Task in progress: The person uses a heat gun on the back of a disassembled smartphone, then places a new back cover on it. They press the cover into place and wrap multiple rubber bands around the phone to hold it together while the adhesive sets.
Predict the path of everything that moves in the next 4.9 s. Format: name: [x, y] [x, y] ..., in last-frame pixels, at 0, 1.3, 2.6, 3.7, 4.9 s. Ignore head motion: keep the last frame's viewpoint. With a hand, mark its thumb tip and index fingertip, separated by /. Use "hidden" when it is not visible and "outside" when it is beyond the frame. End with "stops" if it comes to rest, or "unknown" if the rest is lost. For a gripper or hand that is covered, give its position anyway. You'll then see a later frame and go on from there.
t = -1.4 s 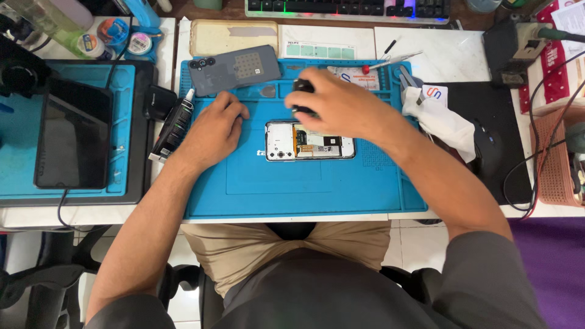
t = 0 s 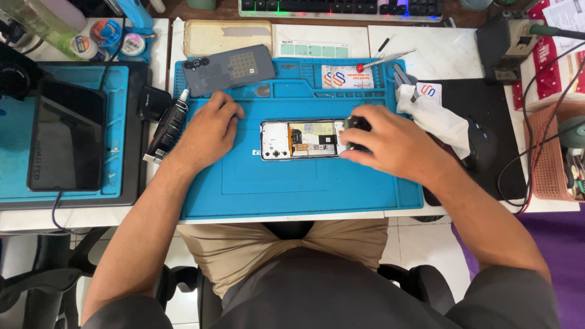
small black cooling fan: [357, 134] [252, 135] [367, 99] [261, 170] [323, 96]
right hand: [345, 158]/[345, 139] [259, 167]/[249, 156] [358, 124]/[351, 108] [271, 200]/[257, 185] [312, 125]/[306, 102]

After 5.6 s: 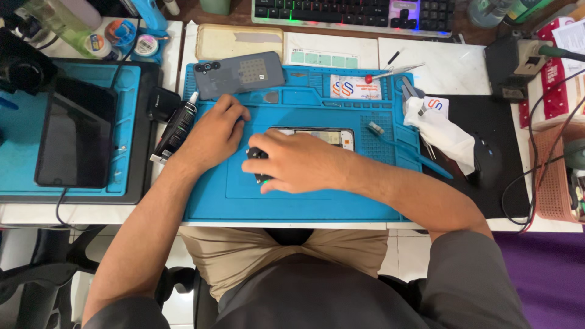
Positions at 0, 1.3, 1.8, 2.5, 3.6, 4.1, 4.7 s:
small black cooling fan: [259, 164] [339, 96] [259, 126] [296, 168] [323, 106] [260, 153] [319, 167]
right hand: [266, 195]/[250, 170] [327, 121]/[326, 95] [257, 155]/[246, 128] [291, 198]/[282, 170] [311, 135]/[306, 106] [262, 182]/[248, 160] [312, 196]/[302, 170]

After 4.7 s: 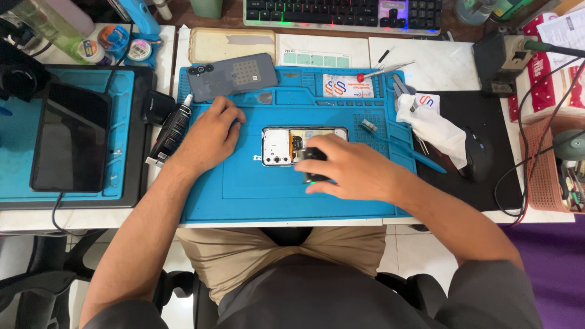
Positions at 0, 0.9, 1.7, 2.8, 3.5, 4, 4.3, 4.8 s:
small black cooling fan: [314, 165] [350, 103] [258, 149] [374, 122] [288, 103] [261, 146] [285, 166] [359, 152]
right hand: [309, 194]/[298, 169] [338, 128]/[333, 103] [259, 177]/[245, 156] [361, 144]/[361, 119] [280, 133]/[274, 107] [262, 176]/[247, 152] [282, 194]/[270, 170] [346, 177]/[343, 150]

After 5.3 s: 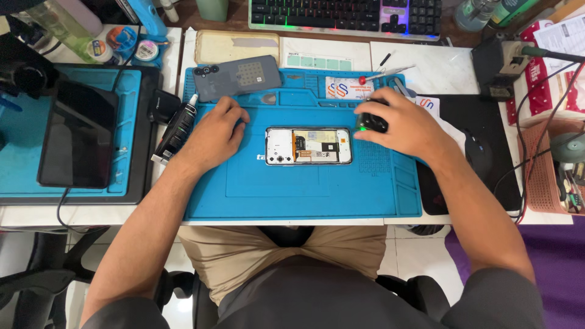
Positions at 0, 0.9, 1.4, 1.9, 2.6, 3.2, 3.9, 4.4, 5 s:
small black cooling fan: [372, 116] [285, 106] [230, 112] [223, 117] [220, 116] stops
light blue phone back cover: [238, 79] [238, 79] [238, 79] [235, 74] [352, 82] [321, 116] [306, 138] [304, 142] [302, 143]
left hand: [242, 129]/[244, 122] [245, 129]/[245, 109] [239, 139]/[219, 101] [231, 139]/[208, 103] [223, 140]/[201, 88] [273, 103]/[272, 81] [276, 163]/[275, 111] [270, 168]/[272, 121] [270, 169]/[272, 122]
right hand: [359, 141]/[359, 116] [275, 135]/[266, 103] [230, 142]/[218, 95] [257, 93]/[243, 51] [388, 76]/[345, 86] [344, 116]/[330, 104] [322, 159]/[307, 138] [317, 165]/[304, 145] [315, 167]/[302, 147]

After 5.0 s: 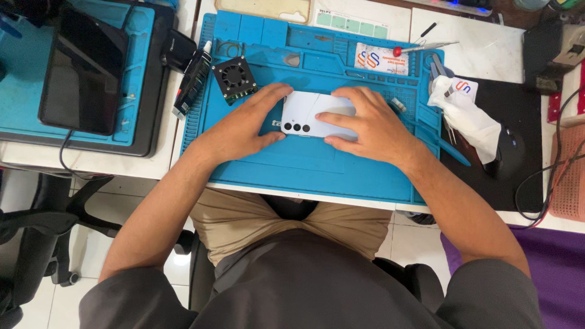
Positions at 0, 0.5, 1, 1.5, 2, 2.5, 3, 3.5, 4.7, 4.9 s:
left hand: [282, 139]/[291, 89] [288, 139]/[297, 126] [287, 139]/[294, 130] [290, 140]/[301, 130] [288, 143]/[306, 128] [289, 152]/[297, 132] [303, 152]/[299, 136] [308, 146]/[308, 116] [299, 136]/[292, 99] [299, 136]/[290, 94]
right hand: [329, 142]/[319, 119] [329, 142]/[319, 120] [329, 145]/[319, 121] [330, 146]/[321, 120] [329, 147]/[319, 120] [319, 157]/[312, 134] [319, 147]/[318, 108] [319, 147]/[317, 106] [313, 140]/[313, 104] [319, 136]/[319, 94]

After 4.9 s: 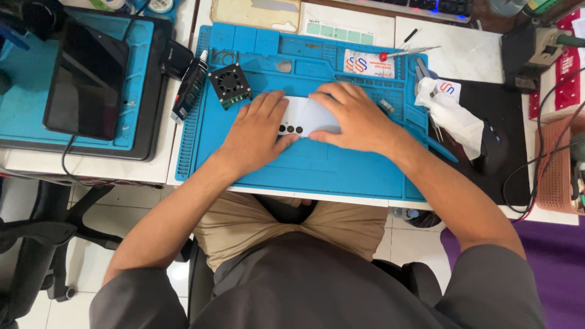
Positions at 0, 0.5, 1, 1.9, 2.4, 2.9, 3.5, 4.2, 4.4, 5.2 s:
light blue phone back cover: [314, 118] [315, 124] [324, 112] [335, 136] [334, 130] [332, 125] [340, 110] [315, 136] [314, 135] [313, 130]
disassembled smartphone body: [314, 119] [315, 124] [324, 112] [336, 133] [334, 126] [333, 122] [340, 107] [315, 133] [314, 133] [314, 128]
left hand: [294, 140]/[284, 99] [299, 114]/[295, 104] [299, 100]/[300, 79] [327, 118]/[332, 101] [329, 121]/[337, 100] [329, 108]/[332, 96] [314, 124]/[316, 107] [295, 126]/[295, 115] [297, 128]/[296, 118] [291, 119]/[291, 105]
right hand: [313, 139]/[312, 99] [316, 125]/[320, 104] [344, 105]/[346, 100] [370, 114]/[374, 124] [362, 119]/[359, 111] [348, 110]/[346, 103] [382, 88]/[378, 84] [355, 134]/[351, 126] [347, 132]/[345, 124] [340, 120]/[336, 113]

